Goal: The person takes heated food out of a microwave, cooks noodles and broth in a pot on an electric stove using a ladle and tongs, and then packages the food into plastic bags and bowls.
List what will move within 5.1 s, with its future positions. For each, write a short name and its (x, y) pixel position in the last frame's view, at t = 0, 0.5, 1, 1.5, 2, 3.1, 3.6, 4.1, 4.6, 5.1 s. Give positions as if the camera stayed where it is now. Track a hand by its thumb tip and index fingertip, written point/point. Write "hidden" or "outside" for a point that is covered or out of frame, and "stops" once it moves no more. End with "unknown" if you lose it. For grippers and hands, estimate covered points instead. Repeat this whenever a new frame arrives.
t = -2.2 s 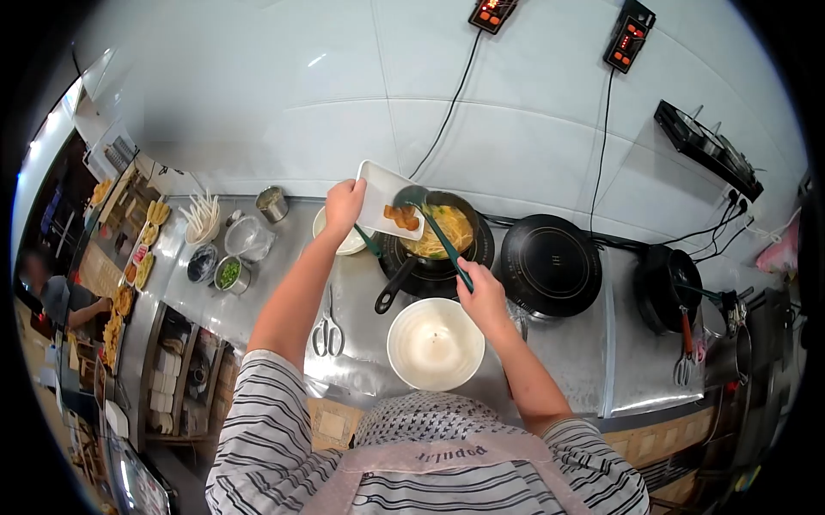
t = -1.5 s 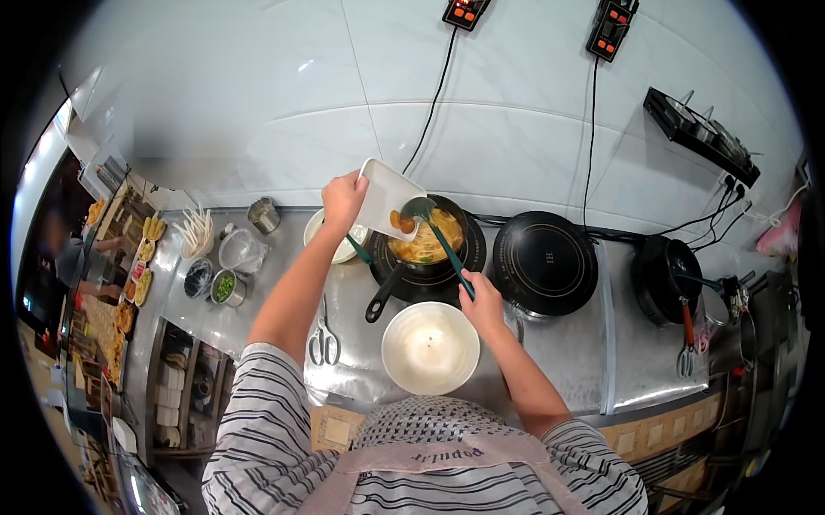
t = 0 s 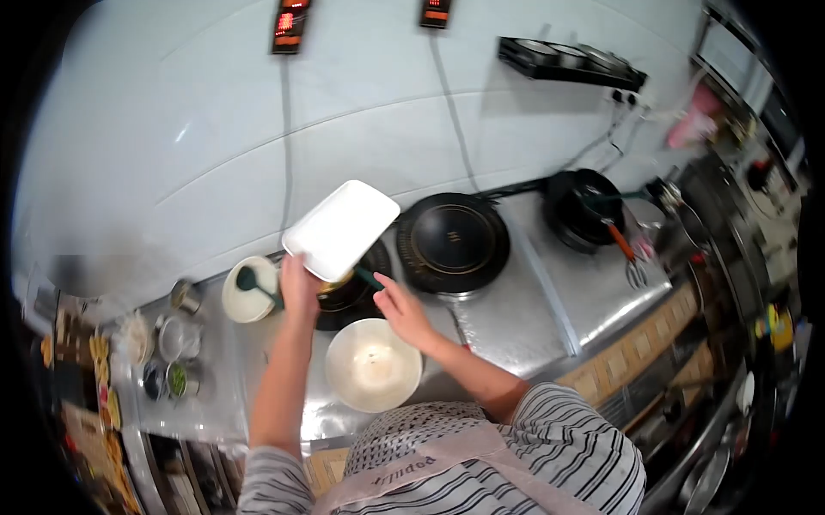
white rectangular tray: (342, 229) (530, 247) (526, 221) stops
dark green ladle: (363, 274) (353, 266) (353, 266) (339, 271) (332, 276) hidden hidden (338, 324) (331, 260) (322, 287)
large round white bowl: (374, 364) (374, 364) (374, 364) (367, 375) (319, 424) outside outside hidden hidden hidden
left hand: (304, 253)/(306, 245) (472, 329)/(463, 313) (358, 399)/(346, 398) (356, 404)/(367, 409) (326, 454)/(337, 456) outside outside outside (339, 460)/(339, 455) (298, 332)/(296, 325)
right hand: (379, 297)/(382, 279) (548, 267)/(547, 263) (551, 233)/(554, 232) (369, 299)/(355, 278) (360, 293)/(351, 276) outside outside (377, 396)/(368, 381) (368, 260)/(358, 252) (353, 272)/(358, 277)

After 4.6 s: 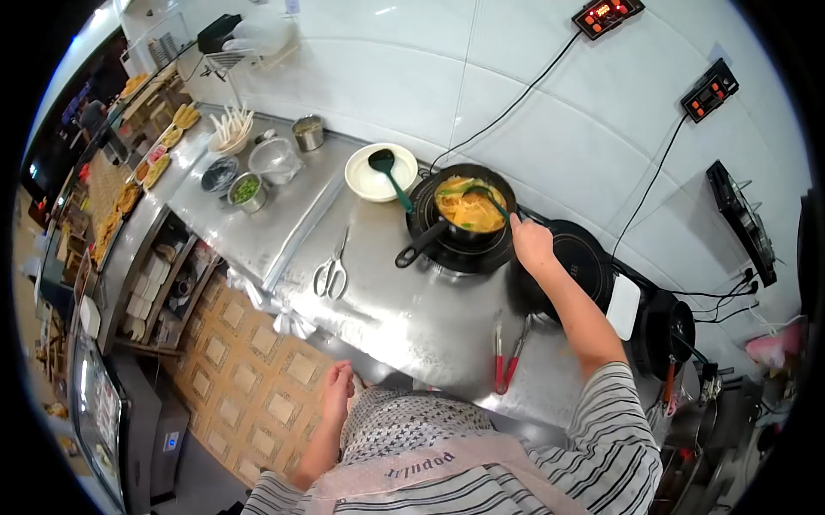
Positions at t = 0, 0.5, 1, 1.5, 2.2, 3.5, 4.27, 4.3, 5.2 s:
dark green ladle: (499, 209) (476, 222) (473, 193) (463, 216) (470, 213) (469, 210) (469, 216) (469, 217) (477, 203)
left hand: (346, 367)/(349, 363) (417, 238)/(414, 231) (427, 240)/(425, 241) stops
right hand: (521, 233)/(517, 220) (505, 232)/(506, 240) (488, 235)/(494, 214) (486, 237)/(487, 243) (491, 251)/(490, 233) (489, 241)/(493, 228) (491, 230)/(502, 244) (494, 228)/(500, 242) (491, 236)/(494, 221)

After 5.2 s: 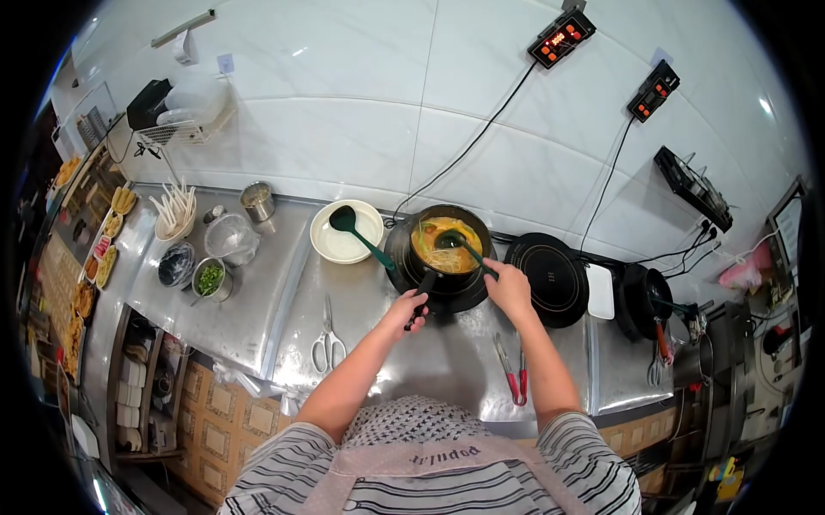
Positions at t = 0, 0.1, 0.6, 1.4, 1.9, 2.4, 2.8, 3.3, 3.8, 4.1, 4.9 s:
dark green ladle: (473, 254) (474, 240) (484, 255) (485, 277) (462, 253) (476, 264) (478, 264) (465, 258) (471, 256) (469, 265) (463, 252)
right hand: (488, 278)/(487, 263) (485, 267)/(486, 252) (499, 286)/(501, 270) (503, 306)/(504, 290) (490, 282)/(483, 263) (501, 279)/(499, 273) (503, 264)/(502, 274) (489, 278)/(483, 262) (488, 279)/(485, 262) (491, 268)/(489, 276) (486, 279)/(479, 260)

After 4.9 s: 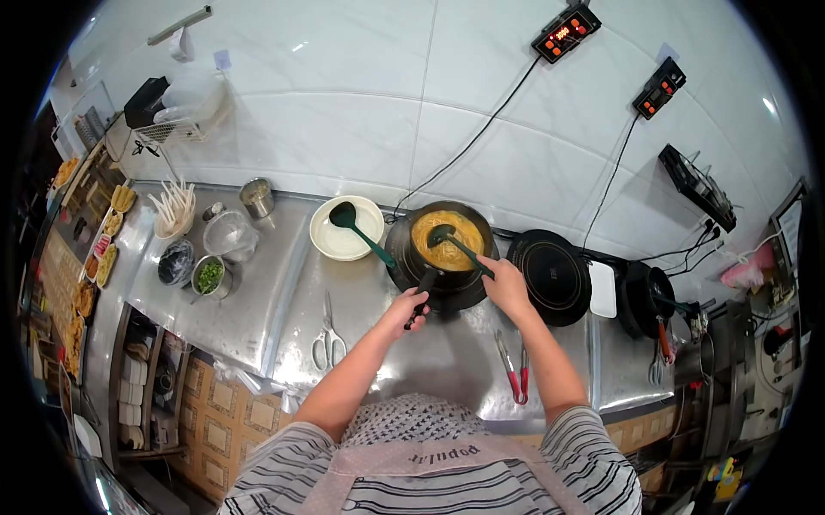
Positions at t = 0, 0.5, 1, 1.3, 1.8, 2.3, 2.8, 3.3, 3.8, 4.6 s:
dark green ladle: (464, 250) (495, 268) (464, 262) (471, 244) (477, 265) (496, 254) (465, 246) (489, 272) (469, 239) (463, 269)
right hand: (487, 278)/(481, 259) (519, 302)/(515, 280) (492, 284)/(481, 267) (501, 270)/(489, 253) (499, 269)/(496, 269) (513, 267)/(511, 262) (485, 271)/(481, 254) (509, 304)/(505, 285) (481, 272)/(483, 255) (487, 299)/(483, 283)

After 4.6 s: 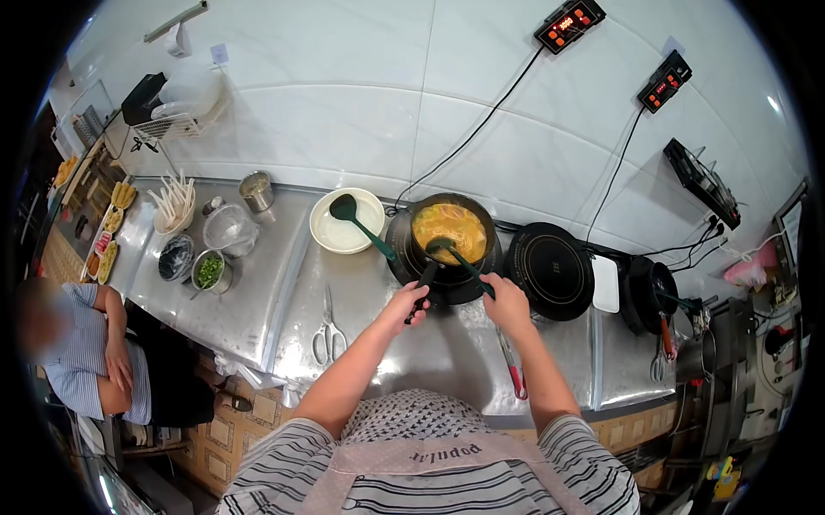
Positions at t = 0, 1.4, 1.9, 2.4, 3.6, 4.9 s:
dark green ladle: (464, 263) (500, 257) (474, 234) (488, 269) (477, 265) (474, 248)
right hand: (488, 294)/(485, 277) (514, 268)/(511, 268) (488, 265)/(490, 249) (505, 296)/(504, 279) (499, 265)/(499, 273) (492, 274)/(493, 260)

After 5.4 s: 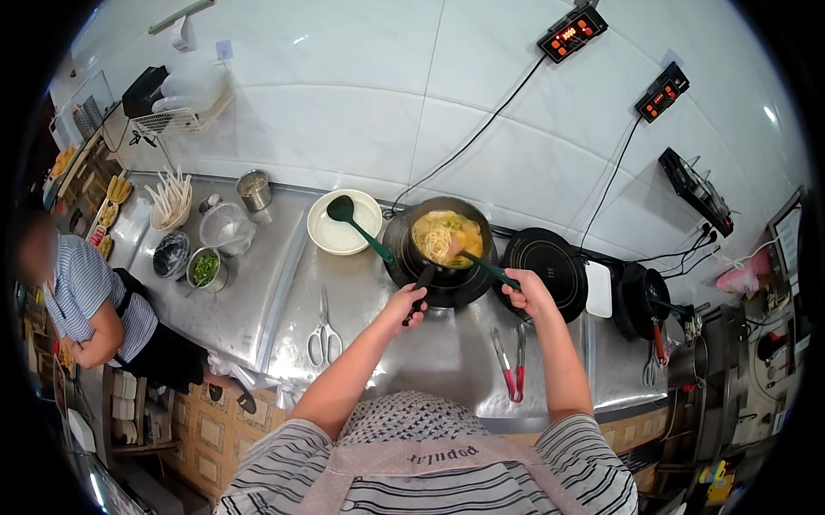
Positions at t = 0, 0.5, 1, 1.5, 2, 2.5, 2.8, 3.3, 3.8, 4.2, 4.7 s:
dark green ladle: (487, 265) (459, 257) (458, 260) (458, 260) (458, 260) (458, 260) (444, 282) (328, 354) (172, 288) (154, 270) (139, 267)
black saucepan of noodles: (446, 238) (446, 238) (446, 238) (446, 238) (446, 238) (445, 238) (433, 258) (306, 317) (160, 288) (130, 266) (122, 258)
left hand: (424, 291)/(423, 291) (425, 290)/(423, 290) (425, 288)/(423, 290) (425, 289)/(422, 293) (427, 292)/(430, 294) (436, 288)/(424, 295) (408, 317)/(403, 318) (291, 408)/(297, 397) (152, 359)/(156, 352) (123, 323)/(126, 318) (123, 305)/(124, 303)
right hand: (508, 272)/(506, 278) (466, 295)/(477, 270) (490, 318)/(493, 310) (571, 93)/(585, 62) (578, 62)/(589, 33) (547, 225)/(546, 192) (526, 362)/(537, 335) (341, 412)/(316, 398) (187, 329)/(169, 321) (154, 295)/(145, 287) (139, 299)/(138, 292)

